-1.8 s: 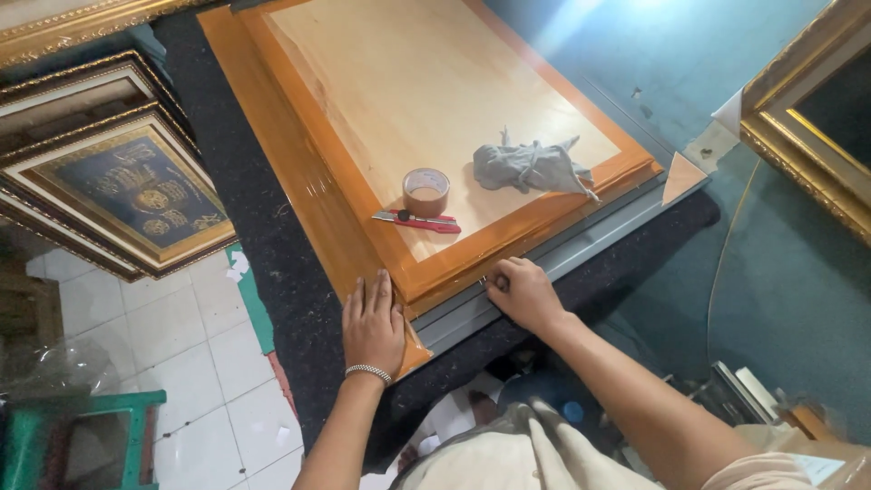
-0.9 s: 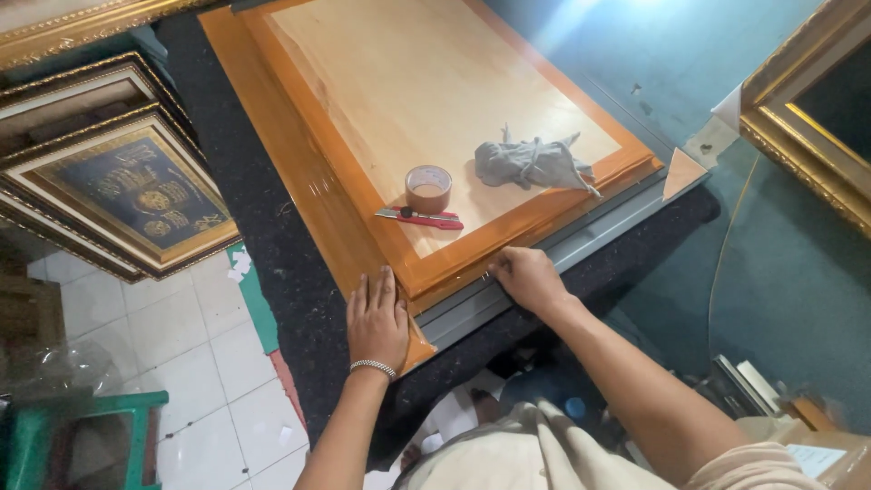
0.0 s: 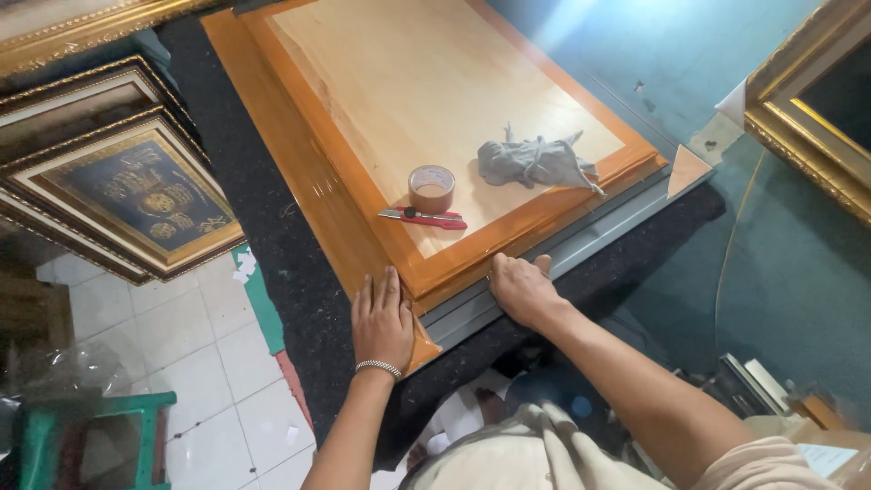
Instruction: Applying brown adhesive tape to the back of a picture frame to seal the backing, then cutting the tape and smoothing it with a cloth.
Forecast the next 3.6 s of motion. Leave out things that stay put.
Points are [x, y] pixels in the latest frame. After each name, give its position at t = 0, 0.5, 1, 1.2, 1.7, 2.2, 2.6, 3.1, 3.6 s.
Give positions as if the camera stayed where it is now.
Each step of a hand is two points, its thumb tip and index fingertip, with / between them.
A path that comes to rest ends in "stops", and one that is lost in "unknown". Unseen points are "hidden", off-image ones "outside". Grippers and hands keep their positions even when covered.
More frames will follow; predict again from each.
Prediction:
left hand: [404, 306]/[394, 267] [405, 303]/[394, 266] [405, 304]/[394, 266] [405, 303]/[395, 265] [427, 298]/[413, 258] [530, 301]/[526, 261] [539, 285]/[528, 248] [534, 293]/[526, 262] [519, 305]/[522, 259]
right hand: [494, 277]/[499, 278] [495, 283]/[499, 276] [499, 269]/[505, 263] [494, 275]/[494, 271] [501, 339]/[499, 330] [529, 274]/[530, 237] [583, 231]/[580, 217] [528, 244]/[537, 245] [535, 237]/[533, 234]

